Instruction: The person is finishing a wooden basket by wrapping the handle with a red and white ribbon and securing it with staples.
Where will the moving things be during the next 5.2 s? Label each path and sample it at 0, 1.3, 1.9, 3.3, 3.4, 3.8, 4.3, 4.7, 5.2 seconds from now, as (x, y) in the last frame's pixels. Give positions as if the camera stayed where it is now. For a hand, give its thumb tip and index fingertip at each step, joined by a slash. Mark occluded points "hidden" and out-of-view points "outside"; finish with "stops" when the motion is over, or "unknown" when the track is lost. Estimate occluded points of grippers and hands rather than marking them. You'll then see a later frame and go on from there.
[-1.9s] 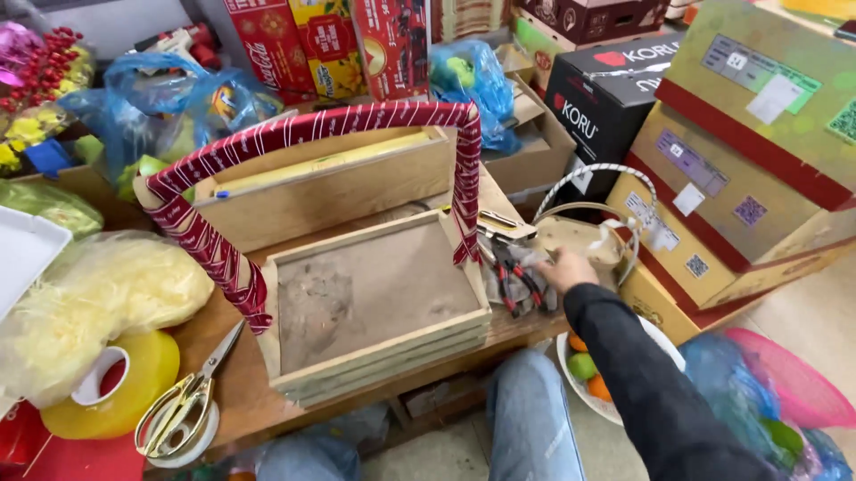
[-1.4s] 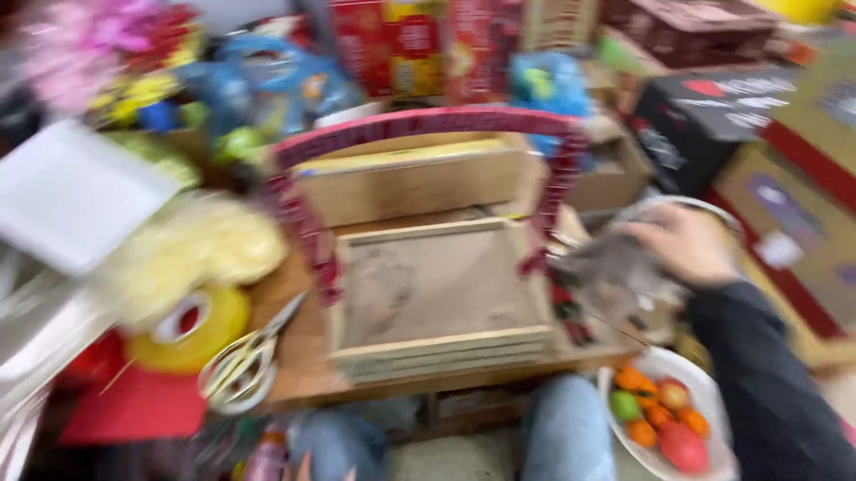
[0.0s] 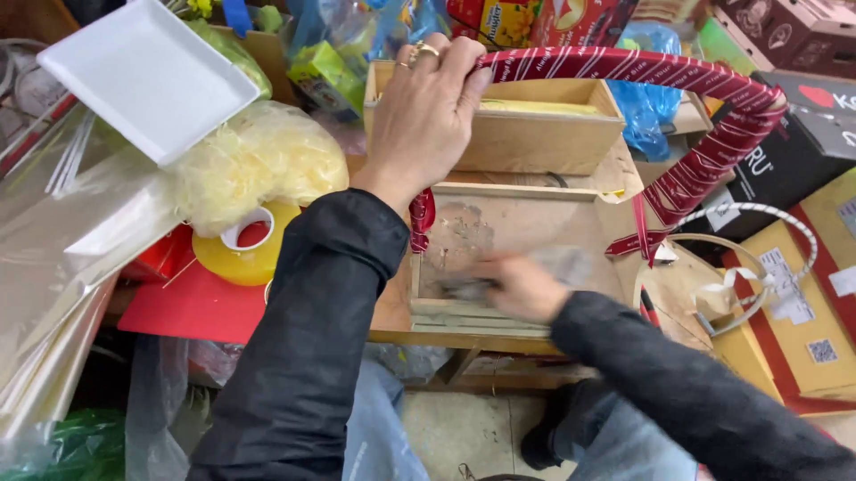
wooden basket with red ribbon-wrapped handle: (522, 247) (525, 247) (515, 250) (508, 255) (515, 257) (514, 264) (516, 259) (520, 257) (523, 250)
grey cleaning cloth: (535, 271) (578, 236) (594, 204) (561, 268) (561, 290) (606, 289) (592, 234) (609, 267) (597, 242)
left hand: (482, 71)/(477, 64) (485, 72)/(469, 77) (490, 74)/(475, 72) (490, 71)/(473, 66) (493, 72)/(472, 72) (493, 75)/(473, 71) (502, 72)/(482, 73) (509, 79)/(487, 81) (515, 80)/(490, 80)
right hand: (498, 292)/(472, 281) (558, 222)/(562, 219) (556, 201)/(551, 201) (566, 282)/(565, 269) (534, 312)/(507, 287) (588, 322)/(574, 305) (567, 249)/(572, 237) (557, 266)/(574, 267) (549, 241)/(574, 234)

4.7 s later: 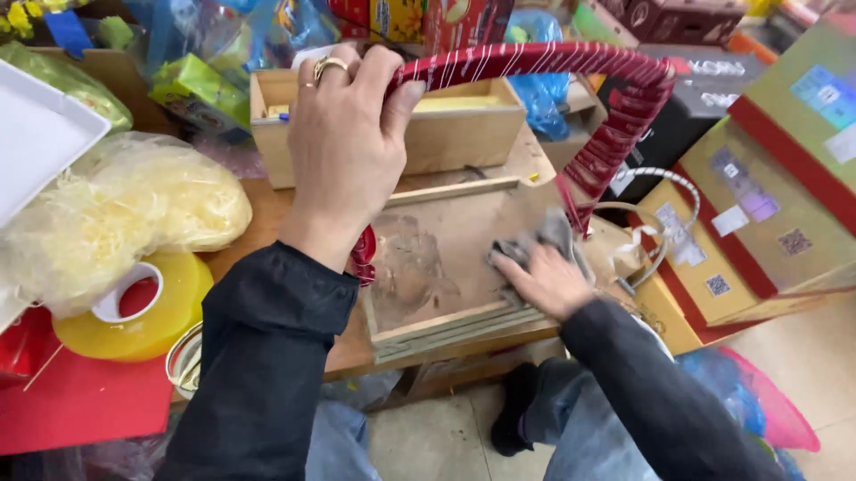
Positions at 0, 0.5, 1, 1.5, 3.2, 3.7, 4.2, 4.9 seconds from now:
wooden basket with red ribbon-wrapped handle: (457, 259) (455, 251) (484, 264) (491, 260) (455, 250) (392, 178) outside outside
grey cleaning cloth: (542, 250) (529, 228) (455, 244) (544, 241) (594, 208) (543, 254) stops
left hand: (412, 79)/(388, 83) (419, 79)/(391, 82) (425, 73)/(399, 77) (421, 73)/(403, 66) (374, 17)/(357, 16) unknown
right hand: (495, 260)/(510, 255) (483, 237)/(505, 223) (441, 282)/(430, 261) (571, 306)/(549, 292) (723, 187)/(713, 171) (669, 93)/(684, 52) outside outside

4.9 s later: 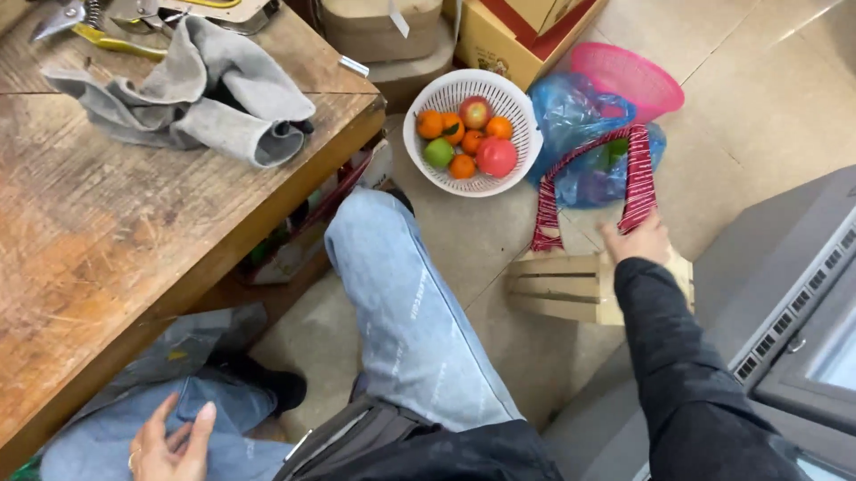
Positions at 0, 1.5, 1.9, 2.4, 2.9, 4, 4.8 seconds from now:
wooden basket with red ribbon-wrapped handle: (595, 274) (548, 322) (565, 344) (726, 174) (44, 199) outside (33, 209)
left hand: (205, 407)/(169, 393) (267, 419)/(246, 398) (267, 421)/(245, 400) (193, 211)/(179, 151) unknown
right hand: (596, 224)/(648, 216) (562, 241)/(566, 253) (596, 260)/(610, 277) unknown

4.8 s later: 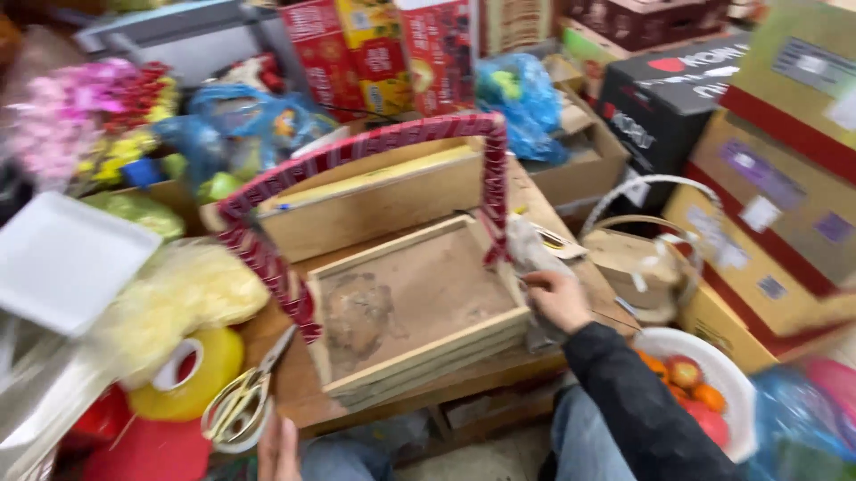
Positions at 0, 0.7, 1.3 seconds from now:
left hand: (293, 431)/(285, 414) (308, 377)/(302, 365) (322, 371)/(324, 363)
right hand: (530, 289)/(521, 281) (494, 308)/(496, 291) (429, 95)/(430, 100)

